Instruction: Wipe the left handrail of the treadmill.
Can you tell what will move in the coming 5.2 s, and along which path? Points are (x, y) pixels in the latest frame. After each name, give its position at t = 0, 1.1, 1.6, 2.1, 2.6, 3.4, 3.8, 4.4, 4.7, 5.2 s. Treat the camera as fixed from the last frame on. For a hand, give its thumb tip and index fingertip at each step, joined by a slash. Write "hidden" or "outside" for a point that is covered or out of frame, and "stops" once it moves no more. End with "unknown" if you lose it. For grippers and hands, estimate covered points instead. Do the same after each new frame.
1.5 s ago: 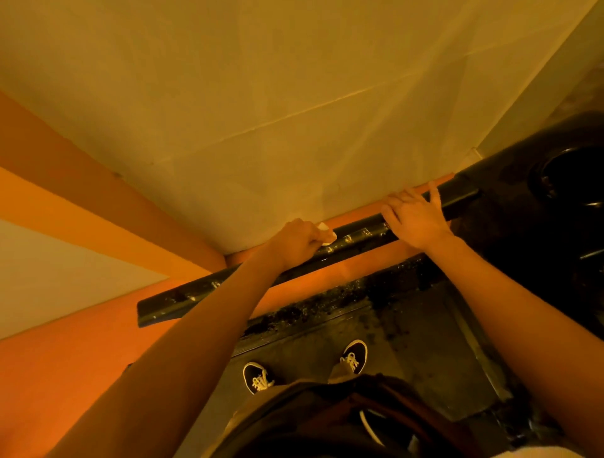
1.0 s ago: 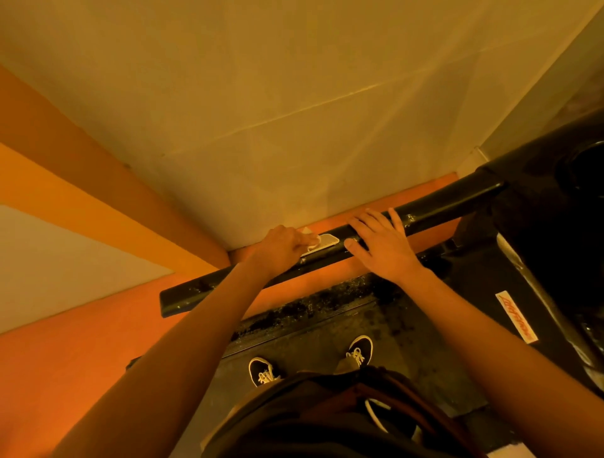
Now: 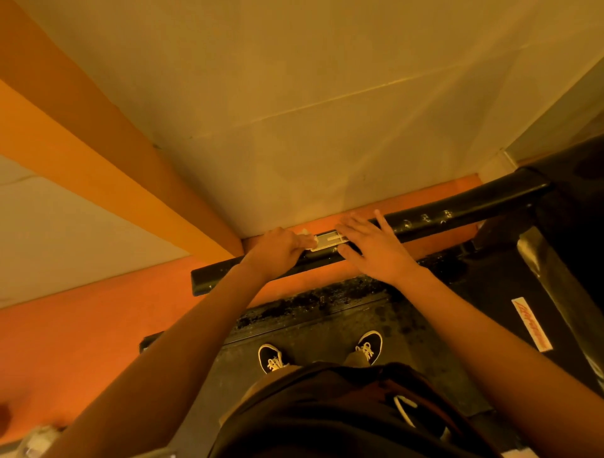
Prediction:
small folded white wipe: (309, 239) (237, 260) (225, 264) (207, 273) (281, 249) (446, 202) (532, 178) (538, 178) (529, 184) (517, 188)
left hand: (301, 242)/(314, 239) (233, 266)/(245, 264) (219, 275)/(231, 265) (199, 283)/(213, 270) (272, 251)/(283, 243) unknown
right hand: (340, 245)/(336, 222) (339, 246)/(336, 225) (339, 246)/(336, 224) (339, 246)/(336, 225) (342, 244)/(339, 219) (579, 252)/(596, 227) (575, 248)/(597, 221) stops

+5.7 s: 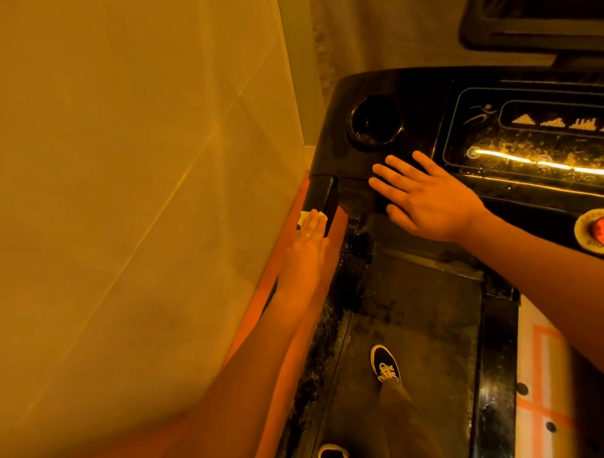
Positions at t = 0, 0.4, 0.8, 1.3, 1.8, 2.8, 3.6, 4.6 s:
small folded white wipe: (311, 220) (315, 196) (313, 206) (305, 229) (298, 249) (276, 305) (267, 325) (243, 396)
left hand: (325, 238)/(319, 213) (334, 226)/(326, 191) (332, 236)/(322, 202) (324, 259)/(316, 226) (315, 281)/(309, 247) (293, 347)/(287, 307) (284, 368)/(280, 325) (268, 442)/(258, 387)
right hand: (388, 204)/(377, 175) (387, 204)/(377, 174) (387, 203)/(376, 174) (387, 204)/(377, 174) (387, 204)/(377, 174) (301, 259)/(293, 237) (292, 264)/(291, 242) (273, 314)/(265, 302)

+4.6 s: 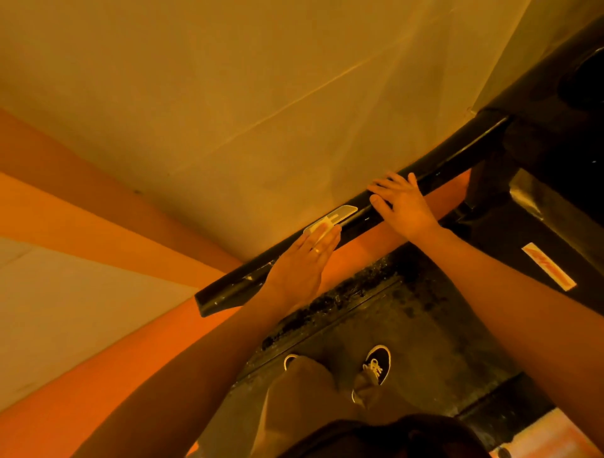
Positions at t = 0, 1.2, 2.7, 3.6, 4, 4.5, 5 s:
small folded white wipe: (322, 228) (232, 279) (276, 249) (452, 169) (460, 155) (473, 141) (487, 137)
left hand: (319, 265)/(335, 230) (223, 323)/(243, 286) (269, 272)/(287, 249) (429, 175)/(459, 160) (452, 165)/(477, 134) (405, 193)/(414, 170) (402, 192)/(408, 170)
right hand: (374, 195)/(370, 186) (312, 232)/(314, 215) (327, 228)/(327, 207) (464, 202)/(470, 183) (453, 174)/(470, 156) (467, 148)/(481, 143) (483, 153)/(497, 140)

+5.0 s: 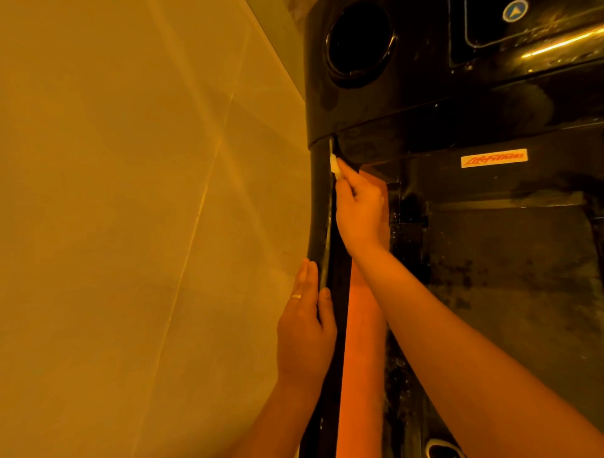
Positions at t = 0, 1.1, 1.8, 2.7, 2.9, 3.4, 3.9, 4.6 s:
small folded white wipe: (335, 165) hidden hidden hidden hidden (337, 185) (337, 195) (337, 234)
right hand: (348, 179)/(345, 158) (328, 192)/(340, 168) (334, 197)/(338, 174) (344, 177)/(340, 175) (342, 186)/(342, 174) (339, 185)/(341, 168) (333, 191)/(334, 176) (338, 240)/(339, 215)

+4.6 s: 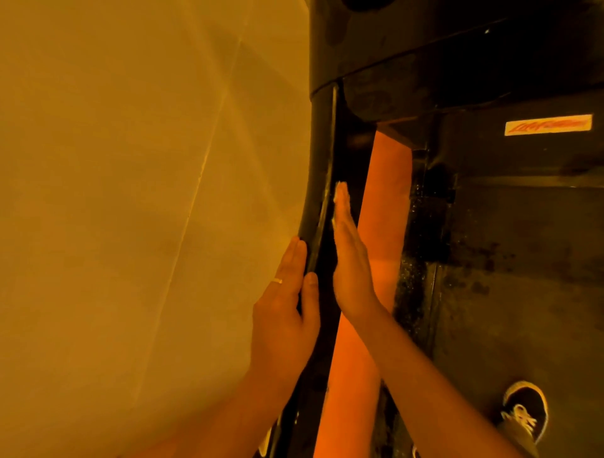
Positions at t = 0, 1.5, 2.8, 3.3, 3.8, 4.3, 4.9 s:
small folded white wipe: (335, 210) (332, 254) (314, 321) (315, 326) (311, 344) (310, 357) (296, 412)
left hand: (312, 274)/(294, 237) (310, 273)/(299, 238) (286, 397)/(281, 349) (285, 395)/(279, 347) (286, 392)/(280, 346) outside/(267, 430) outside/(262, 457)
right hand: (335, 218)/(341, 187) (337, 247)/(338, 220) (314, 329)/(321, 291) (310, 343)/(321, 295) (310, 358)/(320, 310) (309, 368)/(319, 326) (289, 435)/(305, 380)

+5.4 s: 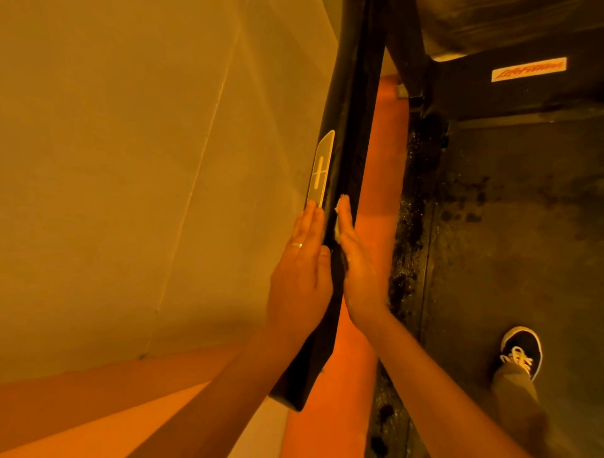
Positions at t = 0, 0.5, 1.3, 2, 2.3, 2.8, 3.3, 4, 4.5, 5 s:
small folded white wipe: (337, 222) (332, 258) (327, 283) (309, 385) (307, 386) (314, 369) (397, 119) (379, 12) (374, 43) (373, 51)
left hand: (323, 244)/(317, 204) (322, 243)/(315, 205) (301, 302)/(303, 263) (299, 322)/(300, 289) (299, 323)/(300, 290) (308, 279)/(309, 243) (348, 126)/(346, 86) (357, 97)/(350, 68) stops
right hand: (341, 228)/(342, 197) (335, 263)/(335, 232) (329, 285)/(330, 254) (302, 398)/(316, 349) (296, 401)/(316, 355) (326, 384)/(326, 354) (403, 122)/(406, 102) (388, 10)/(386, 3) (368, 64)/(375, 40) (365, 68)/(373, 48)

